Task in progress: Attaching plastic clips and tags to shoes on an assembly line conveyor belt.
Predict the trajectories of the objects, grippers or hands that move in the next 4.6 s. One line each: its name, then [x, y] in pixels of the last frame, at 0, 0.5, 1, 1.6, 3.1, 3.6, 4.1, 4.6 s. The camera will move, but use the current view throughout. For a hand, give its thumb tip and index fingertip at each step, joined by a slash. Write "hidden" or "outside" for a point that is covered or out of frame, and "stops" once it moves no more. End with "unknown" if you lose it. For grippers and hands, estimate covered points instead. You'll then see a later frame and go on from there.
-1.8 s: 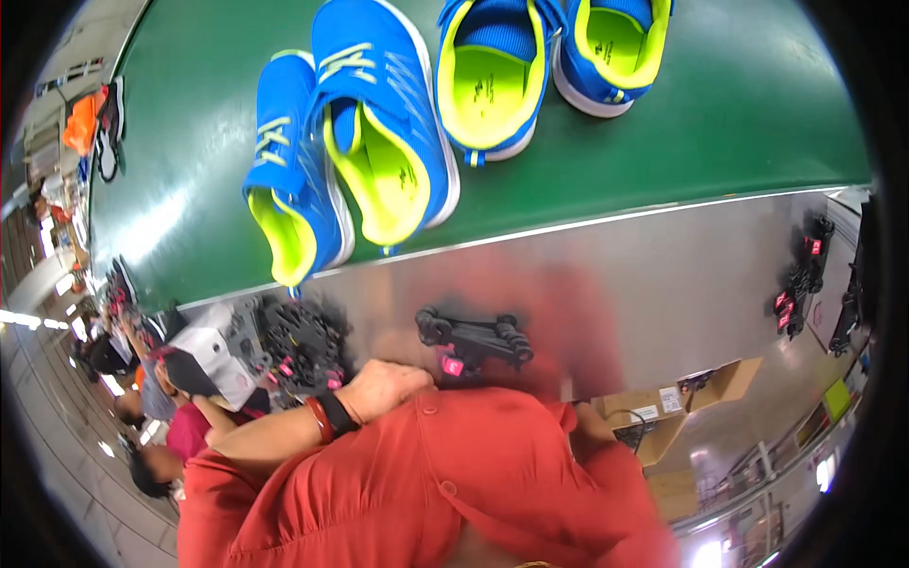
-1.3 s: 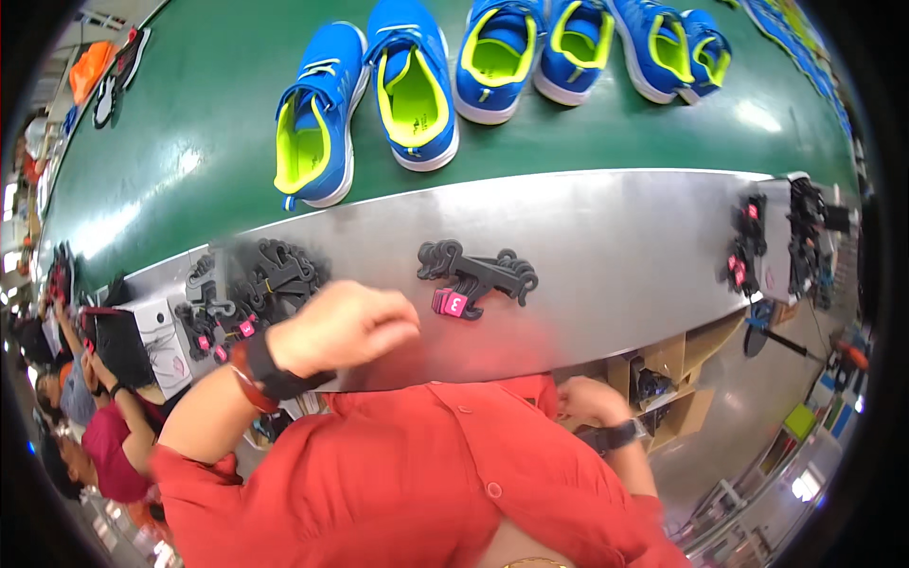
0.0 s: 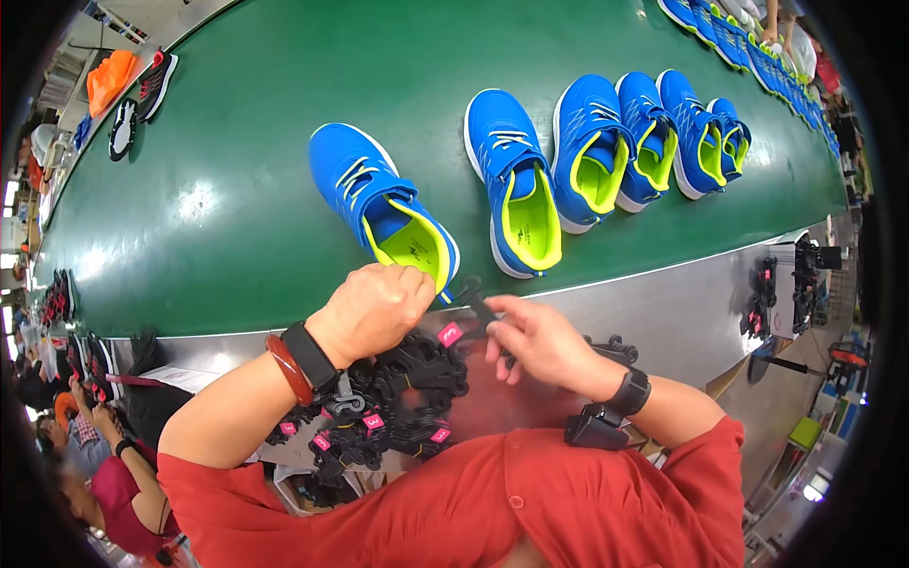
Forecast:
blue sneaker with lime lining: [384, 206] [381, 211] [369, 182] [339, 186] [299, 162] stops
blue sneaker with lime lining: [513, 182] [513, 182] [513, 182] [486, 176] [386, 150] stops
blue sneaker with lime lining: [589, 153] [589, 153] [589, 153] [589, 153] [529, 146] [461, 157] [450, 155] [462, 157]
black plastic hanger clip with pink tag: [476, 312] [485, 307] [434, 303] [409, 280] hidden [354, 277] stops
black plastic hanger clip with pink tag: hidden hidden hidden hidden [609, 352] [560, 281] [537, 288] [510, 308]
left hand: [413, 299]/[417, 288] [416, 298]/[412, 289] [386, 255]/[393, 228] [368, 276]/[392, 249] [481, 215]/[508, 195] [494, 256]/[488, 248] [478, 264]/[480, 260] [465, 264]/[470, 252]
right hand: [491, 324]/[479, 303] [493, 323]/[479, 302] [451, 295]/[425, 284] [509, 283]/[507, 252] [621, 361]/[622, 339] [555, 287]/[546, 283] [538, 295]/[528, 293] [520, 315]/[496, 309]

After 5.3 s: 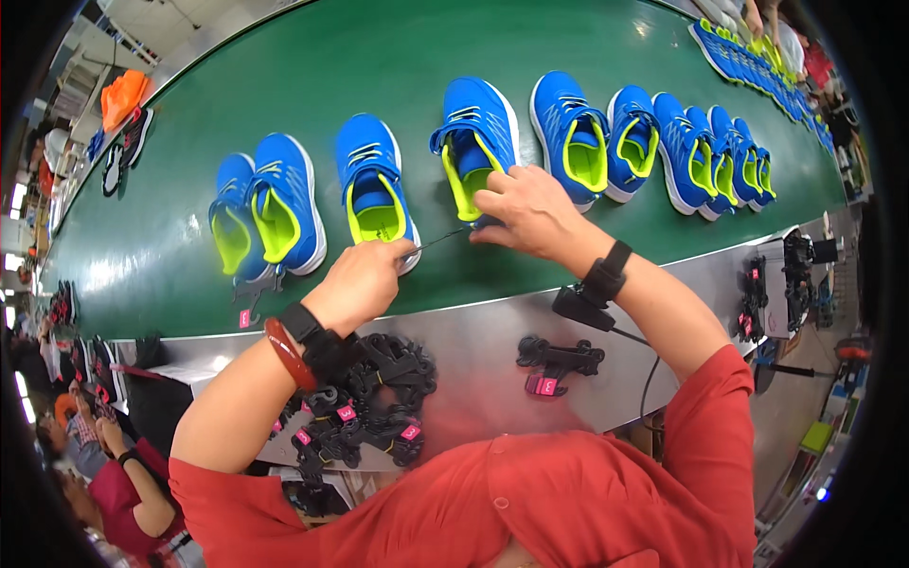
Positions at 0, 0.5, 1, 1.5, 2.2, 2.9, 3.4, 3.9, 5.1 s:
blue sneaker with lime lining: [374, 185] [367, 185] [359, 165] stops
blue sneaker with lime lining: [476, 142] [459, 150] [426, 159] stops
blue sneaker with lime lining: [570, 138] [570, 138] [570, 138] [570, 138] [538, 141] [497, 140] [492, 139] [484, 142] [475, 150]
blue sneaker with lime lining: [631, 142] [631, 142] [631, 142] [631, 142] [631, 142] [590, 139] stops
black plastic hanger clip with pink tag: [433, 241] [422, 251] hidden hidden hidden [377, 252] stops
black plastic hanger clip with pink tag: hidden hidden [554, 351] [542, 319] [515, 246] [527, 209] [523, 209] [519, 208] [508, 217]
left hand: [398, 265]/[408, 250] [385, 256]/[405, 246] [412, 202]/[449, 180] [535, 205]/[541, 194] [511, 208]/[534, 175] [506, 219]/[517, 210] [502, 220]/[512, 211] [489, 221]/[504, 210] [487, 224]/[500, 219]
right hand: [478, 237]/[494, 210] [460, 234]/[462, 215] [569, 354]/[568, 331] [581, 318]/[573, 307] [556, 238]/[535, 229] [579, 216]/[593, 194] [575, 214]/[584, 190] [572, 212]/[581, 188] [573, 220]/[576, 194]

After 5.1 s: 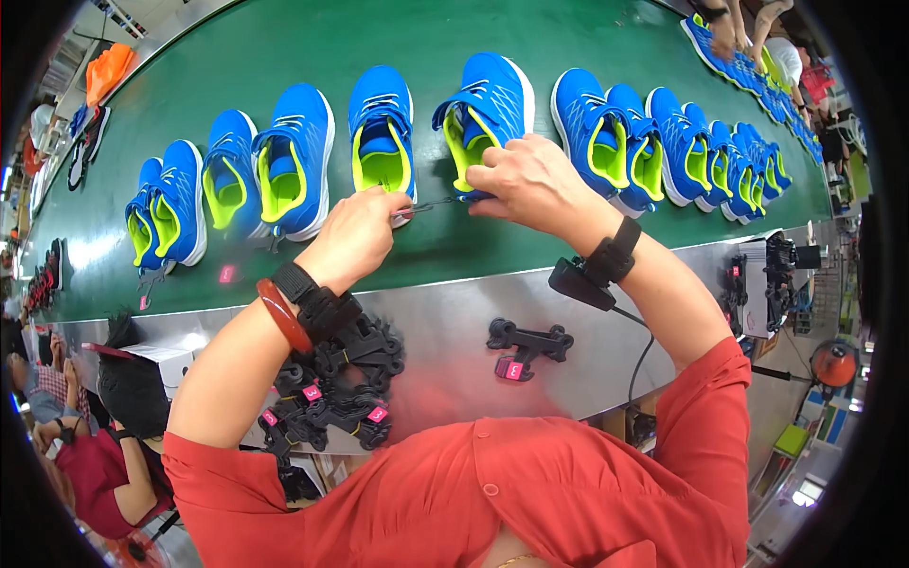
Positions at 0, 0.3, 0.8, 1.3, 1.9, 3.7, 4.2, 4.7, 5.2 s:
blue sneaker with lime lining: [382, 139] [382, 135] [372, 121] [356, 127] stops
blue sneaker with lime lining: [486, 124] [479, 116] [435, 113] [385, 125] stops
blue sneaker with lime lining: [589, 133] [589, 133] [589, 133] [589, 133] [584, 128] [521, 121] [503, 106] [535, 110] [535, 110]
blue sneaker with lime lining: [635, 149] [635, 149] [635, 149] [635, 149] [635, 149] [606, 126] [577, 125] [605, 128] [605, 128]
blue sneaker with lime lining: [677, 146] [677, 146] [677, 146] [677, 146] [677, 146] [677, 146] [677, 146] [681, 148] [648, 140]
black plastic hanger clip with pink tag: [430, 204] [430, 201] [404, 193] [386, 201] [363, 211] stops
black plastic hanger clip with pink tag: hidden hidden hidden [565, 336] [638, 247] [572, 195] stops
black plastic hanger clip with pink tag: hidden hidden hidden hidden hidden hidden hidden [637, 324] [719, 235]
left hand: [386, 215]/[403, 209] [382, 207]/[402, 195] [363, 209]/[396, 188] [468, 172]/[497, 152] [566, 209]/[572, 202] [518, 206]/[531, 194] [467, 188]/[510, 168] [658, 193]/[672, 171] [640, 208]/[643, 202]
right hand: [479, 210]/[482, 182] [467, 200]/[470, 176] [448, 178]/[445, 149] [560, 345]/[558, 316] [616, 259]/[608, 250] [586, 207]/[602, 185] [577, 195]/[578, 166] [590, 348]/[592, 328] [672, 249]/[669, 226]

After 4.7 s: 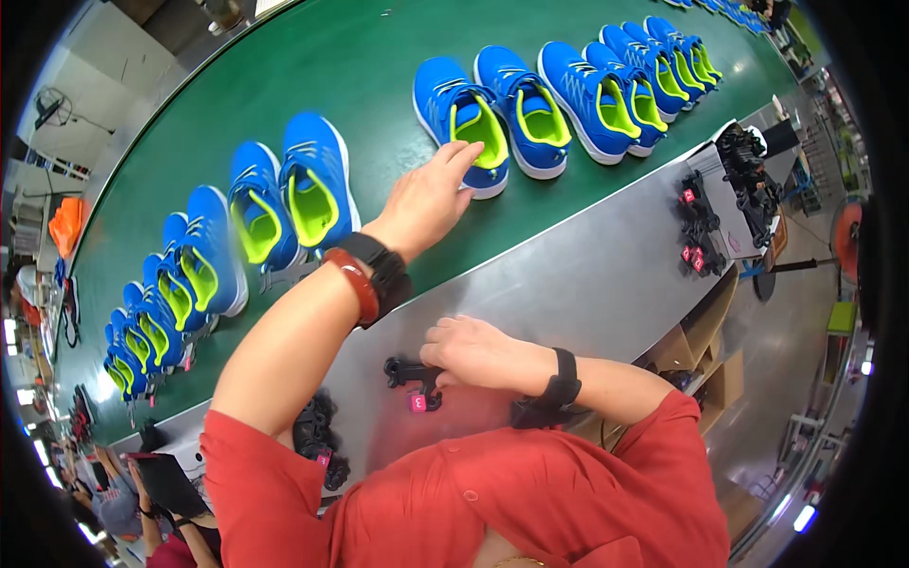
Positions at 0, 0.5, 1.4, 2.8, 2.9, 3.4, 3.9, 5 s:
blue sneaker with lime lining: [460, 125] [414, 143] [398, 148] [358, 153] [361, 155] [340, 169] stops
blue sneaker with lime lining: [523, 112] [523, 112] [523, 112] [419, 133] [417, 132] [393, 147] stops
blue sneaker with lime lining: [587, 102] [587, 102] [587, 102] [587, 102] [587, 102] [587, 102] [587, 102] [457, 142]
blue sneaker with lime lining: [650, 74] [650, 74] [650, 74] [650, 74] [650, 74] [650, 74] [621, 78] [541, 92]
blue sneaker with lime lining: [673, 68] [673, 68] [673, 68] [673, 68] [673, 68] [673, 68] [652, 72] [582, 92]
black plastic hanger clip with pink tag: [420, 373] [508, 226] [441, 238] [412, 208] [375, 231] stops
left hand: [465, 190]/[473, 155] [457, 215]/[458, 207] [412, 238]/[437, 199] [378, 227]/[399, 199] [359, 246]/[395, 212] [436, 208]/[461, 190] [546, 201]/[566, 159] [463, 203]/[466, 186]
right hand: [445, 383]/[440, 364] [514, 243]/[508, 215] [445, 226]/[434, 215] [449, 191]/[430, 164] [459, 191]/[438, 157] [661, 89]/[674, 74] [642, 108]/[650, 100] [502, 348]/[496, 326]

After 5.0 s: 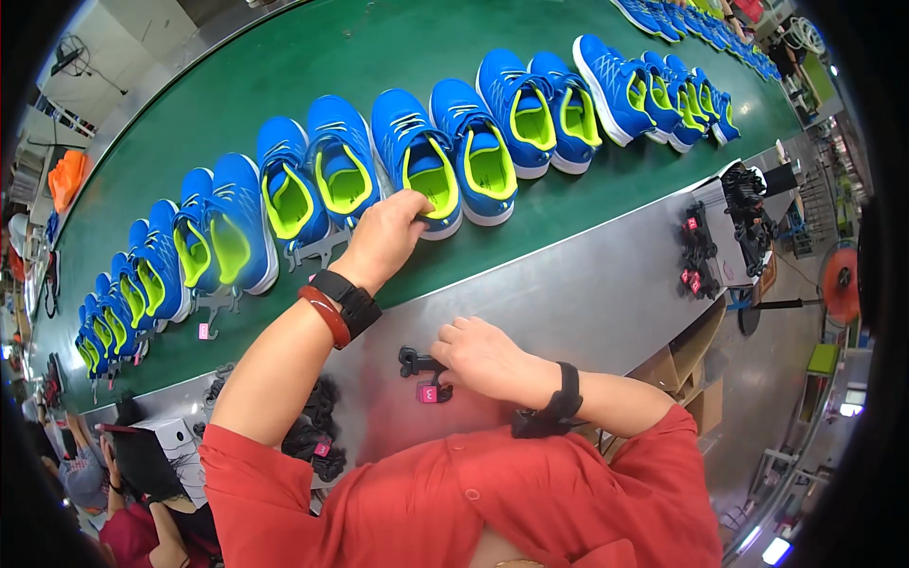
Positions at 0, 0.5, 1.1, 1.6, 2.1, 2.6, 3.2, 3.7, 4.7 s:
blue sneaker with lime lining: [474, 152] [474, 152] [473, 151] [468, 144] [470, 141] [471, 150] [485, 136] stops
black plastic hanger clip with pink tag: [433, 364] [470, 249] [473, 230] [460, 226] [462, 222] [477, 241] [477, 241] hidden hidden
black plastic hanger clip with pink tag: hidden hidden hidden hidden hidden hidden [536, 327] [573, 206] [597, 172]
left hand: [421, 225]/[426, 208] [420, 226]/[425, 213] [424, 244]/[463, 207] [421, 242]/[437, 228] [423, 241]/[437, 229] [414, 270]/[451, 221] [514, 162]/[519, 162] [516, 188]/[516, 184] [529, 190]/[544, 171]
right hand: [449, 382]/[444, 358] [475, 246]/[476, 248] [504, 202]/[500, 191] [489, 223]/[496, 201] [493, 216]/[493, 202] [500, 211]/[489, 186] [522, 338]/[529, 324] [549, 228]/[540, 211] [591, 156]/[585, 133]

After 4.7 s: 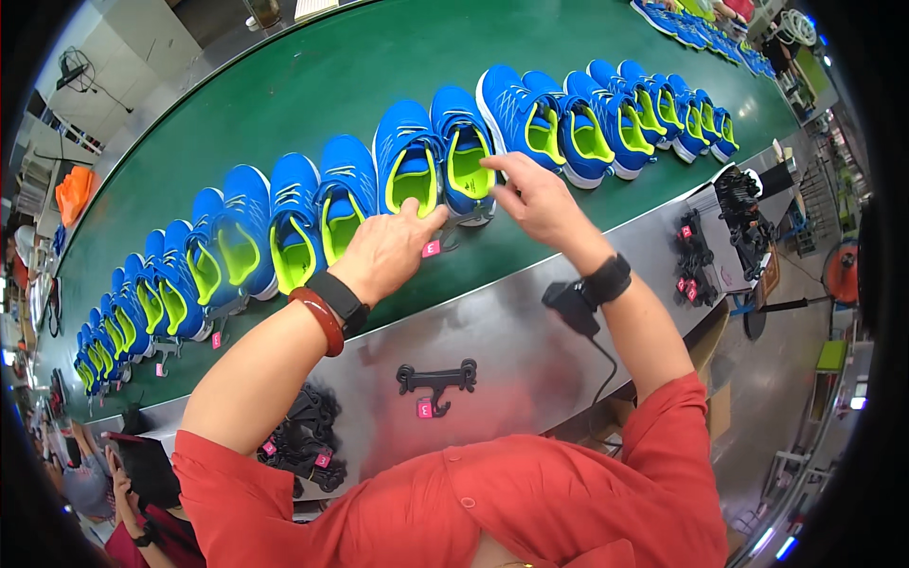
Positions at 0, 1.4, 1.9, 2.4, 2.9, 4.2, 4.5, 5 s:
blue sneaker with lime lining: [408, 162] [409, 169] [416, 161] [432, 157] stops
black plastic hanger clip with pink tag: [454, 227] [465, 227] [484, 229] [484, 229] [484, 229] hidden hidden hidden
black plastic hanger clip with pink tag: hidden hidden hidden [482, 363] [564, 221] [555, 189] [560, 188] [555, 181]
left hand: [414, 242]/[436, 218] [420, 262]/[442, 231] [419, 239]/[428, 216] [439, 162]/[456, 150] [504, 186]/[507, 178] [516, 207]/[535, 185] [522, 204]/[539, 186] [529, 193]/[544, 180]
right hand: [488, 195]/[483, 168] [477, 211]/[472, 195] [495, 233]/[491, 191] [497, 384]/[492, 359] [566, 240]/[558, 219] [578, 189]/[586, 169] [576, 186]/[581, 170] [567, 178]/[574, 163]

